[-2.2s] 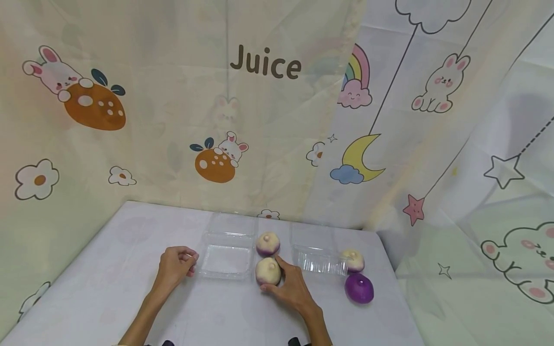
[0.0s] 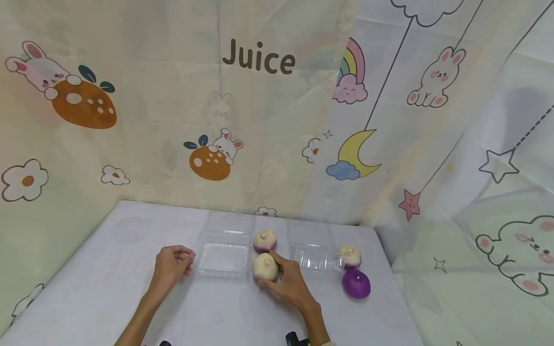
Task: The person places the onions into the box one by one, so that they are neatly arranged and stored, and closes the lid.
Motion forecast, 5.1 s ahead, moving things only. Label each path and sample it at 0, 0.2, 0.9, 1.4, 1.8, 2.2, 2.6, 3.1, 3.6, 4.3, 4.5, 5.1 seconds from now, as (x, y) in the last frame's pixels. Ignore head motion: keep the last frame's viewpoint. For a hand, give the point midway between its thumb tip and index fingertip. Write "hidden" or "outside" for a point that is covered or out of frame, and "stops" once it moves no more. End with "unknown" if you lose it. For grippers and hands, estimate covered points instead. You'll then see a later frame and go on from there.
cream and purple onion: (265, 268) (265, 268) (266, 268) (265, 267) (263, 265) (262, 263) (261, 261) (257, 263) (255, 262) (250, 261) (249, 261) (244, 259)
right hand: (266, 267) (266, 267) (267, 269) (266, 268) (263, 267) (262, 265) (260, 263) (256, 265) (254, 263) (249, 263) (247, 262) (242, 261)

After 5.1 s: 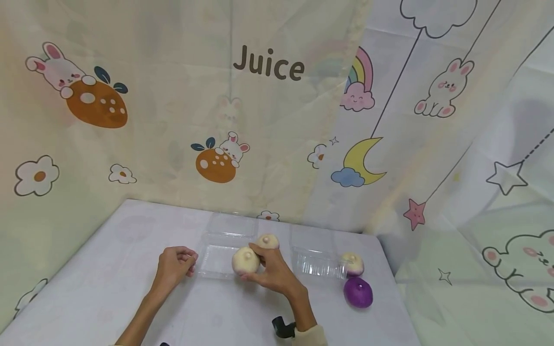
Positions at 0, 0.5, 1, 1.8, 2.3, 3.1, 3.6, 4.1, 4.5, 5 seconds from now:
cream and purple onion: (246, 262) (241, 260) (239, 259) (235, 258) (234, 258) (232, 257) (230, 258) stops
right hand: (244, 265) (240, 262) (238, 259) (235, 258) (235, 258) (232, 257) (230, 258) stops

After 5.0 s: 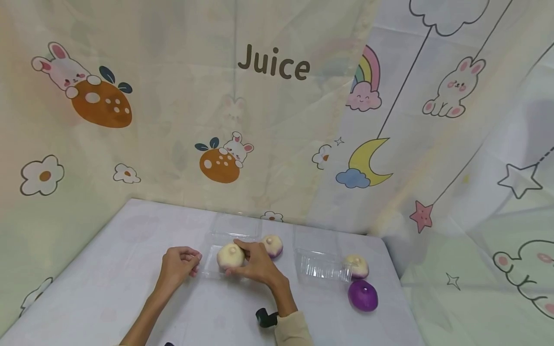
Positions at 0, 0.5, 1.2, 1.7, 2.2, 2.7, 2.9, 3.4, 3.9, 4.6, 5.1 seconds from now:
cream and purple onion: (230, 257) (229, 257) (227, 256) (226, 256) (222, 255) (221, 256) stops
right hand: (230, 258) (229, 257) (226, 256) (225, 256) (220, 255) (220, 256) stops

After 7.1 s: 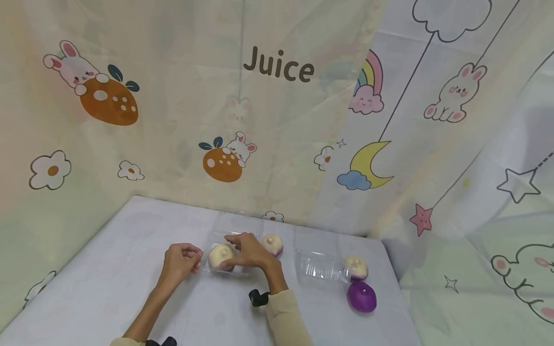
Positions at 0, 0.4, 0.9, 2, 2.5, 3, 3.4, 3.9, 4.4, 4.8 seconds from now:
right hand: (222, 253) (227, 249) (235, 247) (259, 240) (264, 237) (272, 241) (273, 242) (271, 245) (272, 250) (272, 251)

